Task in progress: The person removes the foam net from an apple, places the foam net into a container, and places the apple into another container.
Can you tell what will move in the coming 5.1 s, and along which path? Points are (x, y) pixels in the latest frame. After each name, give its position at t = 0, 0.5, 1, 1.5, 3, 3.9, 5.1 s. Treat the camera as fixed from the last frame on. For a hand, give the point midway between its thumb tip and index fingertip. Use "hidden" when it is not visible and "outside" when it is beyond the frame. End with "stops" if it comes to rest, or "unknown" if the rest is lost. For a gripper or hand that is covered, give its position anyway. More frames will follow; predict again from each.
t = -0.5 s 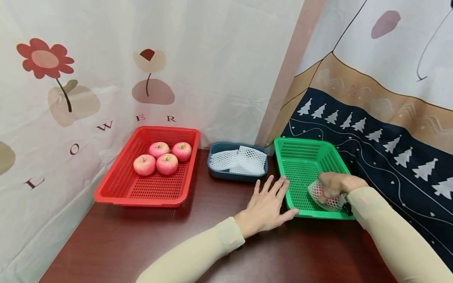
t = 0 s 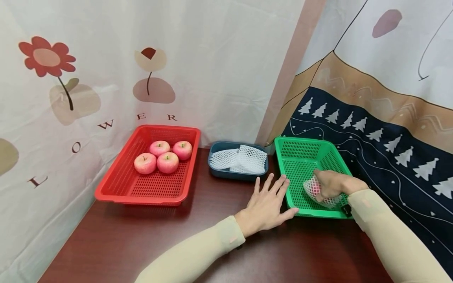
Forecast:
red apple: (321, 190) (315, 184) (311, 178) (309, 174) (300, 165) (292, 166) (273, 172)
white foam net: (319, 191) (312, 184) (308, 178) (306, 175) (298, 165) (289, 166) (271, 172)
right hand: (310, 186) (304, 181) (303, 176) (301, 174) (291, 165) (283, 165) (264, 170)

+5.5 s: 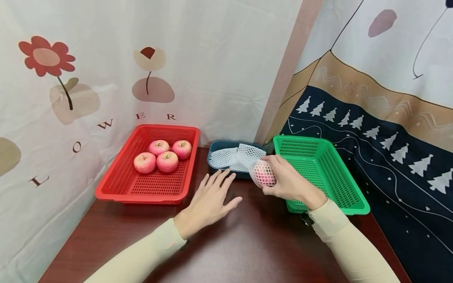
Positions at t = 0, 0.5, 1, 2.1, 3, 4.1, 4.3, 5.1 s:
red apple: (265, 175) (255, 182) (247, 190) (243, 197) (243, 196) (242, 195) stops
white foam net: (263, 175) (253, 182) (246, 190) (241, 197) stops
left hand: (232, 187) (228, 190) (224, 192) (221, 194) (223, 190) (224, 187) (224, 187) (226, 190)
right hand: (256, 174) (246, 182) (240, 189) (234, 195) (235, 196) (232, 194) stops

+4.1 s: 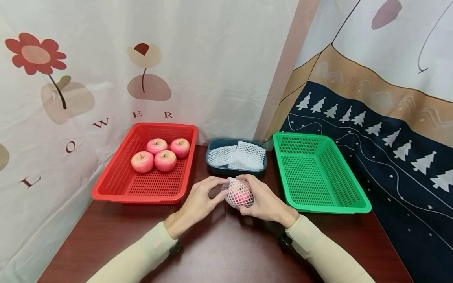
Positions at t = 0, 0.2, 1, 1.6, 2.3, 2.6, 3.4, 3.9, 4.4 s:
red apple: (241, 194) (240, 194) (237, 194) (236, 194) (234, 194) (231, 192) (225, 188) (222, 187) (222, 185)
white foam net: (240, 193) (240, 193) (239, 193) (241, 194) (241, 194) (241, 192) (235, 187) (234, 186) (239, 185)
right hand: (231, 193) (229, 193) (229, 195) (230, 195) (232, 193) (231, 192) (236, 187) (239, 186) (244, 185)

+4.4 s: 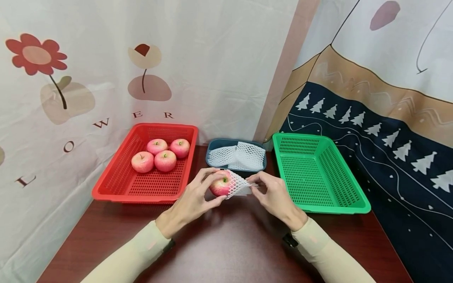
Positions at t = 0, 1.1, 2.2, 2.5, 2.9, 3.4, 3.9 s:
white foam net: (239, 185) (251, 174) (245, 153) (238, 146) (230, 140) (226, 139) (225, 149)
right hand: (244, 185) (258, 170) (251, 148) (244, 142) (235, 136) (230, 136) (225, 149)

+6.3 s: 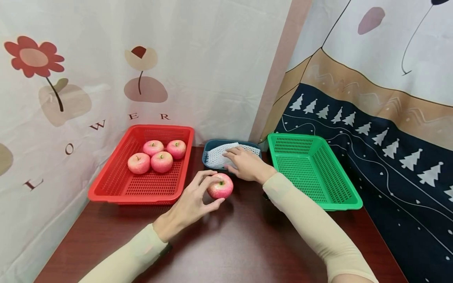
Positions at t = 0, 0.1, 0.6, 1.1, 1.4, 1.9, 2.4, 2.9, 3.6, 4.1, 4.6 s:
red apple: (220, 186) (219, 186) (216, 181) (211, 177) (207, 173) (200, 168) (192, 163) (183, 160) (171, 162) (165, 167) hidden
left hand: (216, 191) (215, 190) (212, 186) (207, 181) (203, 176) (196, 171) (188, 165) (179, 160) (168, 161) (162, 165) unknown
right hand: (217, 161) (218, 160) (223, 161) (228, 162) (230, 160) (237, 156) (250, 153) (258, 152) (269, 150) (273, 149) unknown

